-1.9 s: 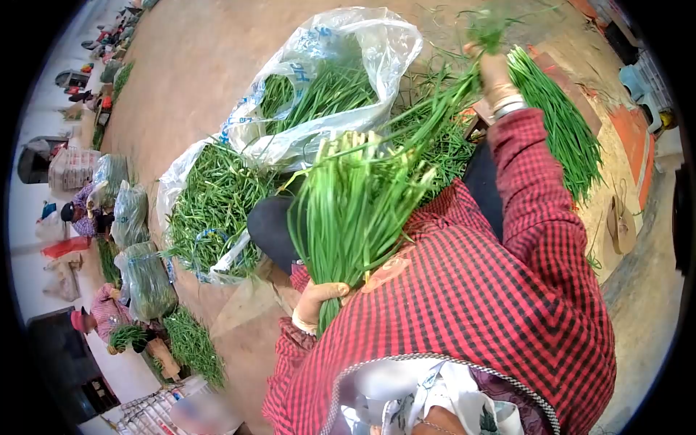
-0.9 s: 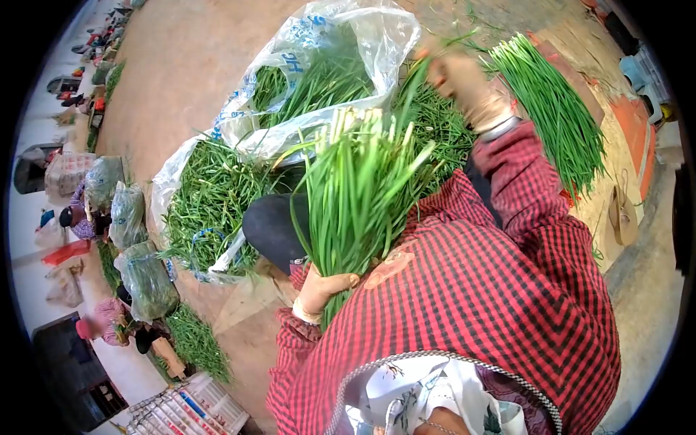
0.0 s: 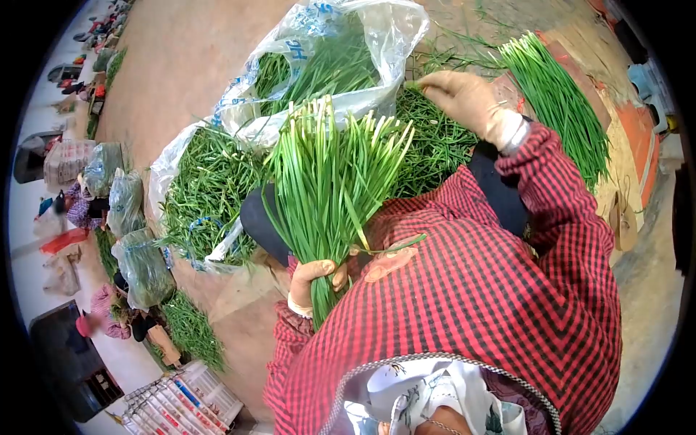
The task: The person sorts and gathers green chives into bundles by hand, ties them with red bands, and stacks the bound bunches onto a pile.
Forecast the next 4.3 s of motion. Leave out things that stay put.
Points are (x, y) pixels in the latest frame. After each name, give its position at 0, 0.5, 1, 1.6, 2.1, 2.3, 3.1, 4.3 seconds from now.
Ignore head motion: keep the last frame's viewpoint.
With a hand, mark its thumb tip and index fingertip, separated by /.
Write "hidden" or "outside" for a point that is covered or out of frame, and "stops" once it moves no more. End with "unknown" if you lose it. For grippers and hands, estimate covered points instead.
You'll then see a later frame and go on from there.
bunch of green chives: (329, 196) (323, 196) (325, 191) (360, 205) (338, 198) (331, 196) (342, 205) (317, 193)
left hand: (327, 260)/(349, 245) (331, 257)/(349, 242) (333, 255)/(350, 237) (348, 279)/(353, 250) (340, 274)/(351, 251) (335, 271)/(345, 248) (348, 281)/(345, 241) (321, 267)/(332, 241)
right hand: (422, 96)/(419, 81) (359, 190)/(353, 179) (389, 149)/(391, 101) (417, 123)/(403, 116) (396, 155)/(395, 148) (383, 154)/(376, 149) (384, 159)/(372, 155) (397, 120)/(392, 110)

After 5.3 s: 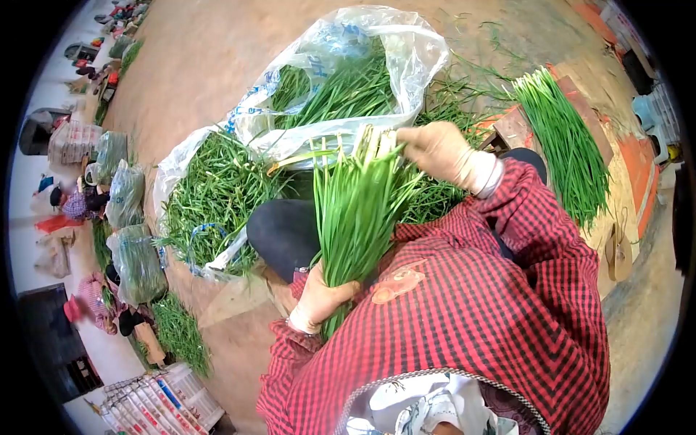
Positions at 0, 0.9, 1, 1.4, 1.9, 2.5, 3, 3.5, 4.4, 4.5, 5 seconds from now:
bunch of green chives: (353, 217) (361, 220) (357, 221) (365, 217) (350, 218) (349, 213) (344, 214) (361, 226) (350, 223) (357, 223) (361, 233)
left hand: (358, 282)/(354, 256) (355, 280)/(349, 246) (352, 279)/(346, 247) (347, 274)/(341, 234) (342, 276)/(335, 242) (343, 270)/(332, 236) (336, 273)/(329, 237) (344, 282)/(332, 240) (318, 271)/(313, 236) (319, 274)/(319, 239) (314, 280)/(325, 240)
right hand: (405, 149)/(391, 141) (428, 130)/(419, 135) (446, 112)/(440, 115) (383, 177)/(390, 167) (481, 98)/(475, 101) (392, 206)/(395, 203) (457, 165)/(449, 169) (399, 163)/(399, 155) (452, 184)/(451, 180) (460, 145)/(459, 141) (377, 166)/(374, 159)

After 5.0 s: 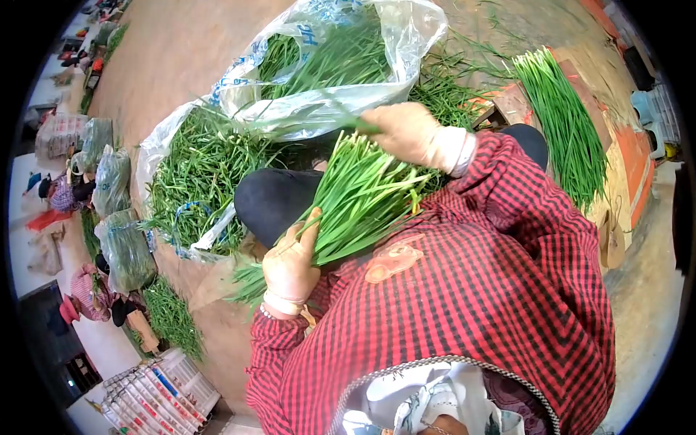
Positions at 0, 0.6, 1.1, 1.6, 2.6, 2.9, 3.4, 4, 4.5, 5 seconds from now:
bunch of green chives: (353, 207) (341, 194) (334, 195) (340, 201) (364, 211) (363, 211) (366, 214) stops
left hand: (304, 258)/(315, 214) (302, 252)/(304, 205) (292, 254)/(295, 210) (295, 257)/(304, 213) (308, 252)/(327, 222) (312, 250)/(327, 224) stops
right hand: (372, 135)/(369, 128) (406, 148)/(402, 182) (440, 126)/(437, 130) (384, 179)/(385, 157) (388, 162)/(382, 156) (426, 119)/(428, 124) (387, 147)/(388, 145) (372, 149)/(370, 146) (425, 120)/(416, 108) (431, 114)/(429, 111)

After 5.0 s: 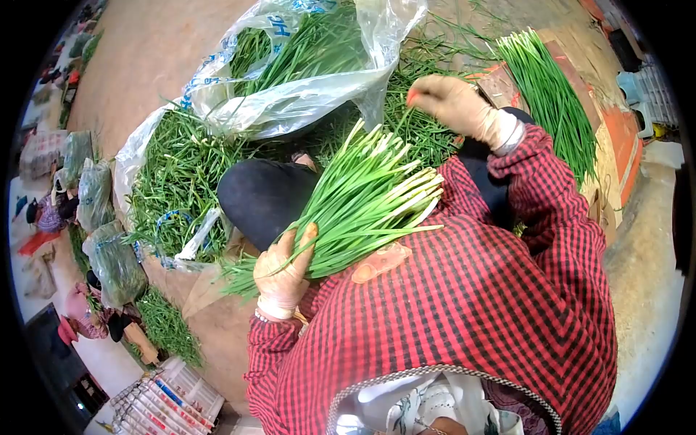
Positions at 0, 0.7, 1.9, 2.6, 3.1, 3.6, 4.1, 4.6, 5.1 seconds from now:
bunch of green chives: (353, 209) (350, 208) (294, 149) (387, 107) (418, 81) (379, 163) (371, 170) (405, 172) (411, 158)
left hand: (300, 256)/(314, 226) (297, 256)/(310, 225) (311, 221)/(308, 196) (427, 192)/(439, 175) (242, 134)/(273, 85) (288, 139)/(312, 77) (302, 114)/(323, 70) (351, 107)/(370, 79) (370, 91)/(380, 65)
right hand: (414, 101)/(411, 98) (384, 141)/(381, 147) (389, 156)/(370, 141) (407, 124)/(338, 108) (434, 119)/(390, 85) (367, 114)/(352, 106) (357, 128)/(350, 107) (390, 46)/(387, 35) (381, 96)/(377, 82)

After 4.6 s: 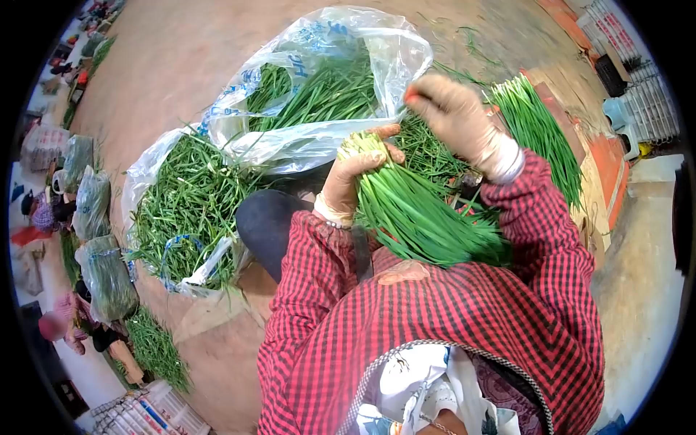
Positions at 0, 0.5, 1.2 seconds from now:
bunch of green chives: (419, 212) (424, 201) (393, 169)
left hand: (377, 155)/(390, 130) (394, 143)/(400, 118) (313, 102)/(316, 76)
right hand: (412, 104)/(410, 94) (401, 147)/(398, 134) (378, 178)/(366, 93)

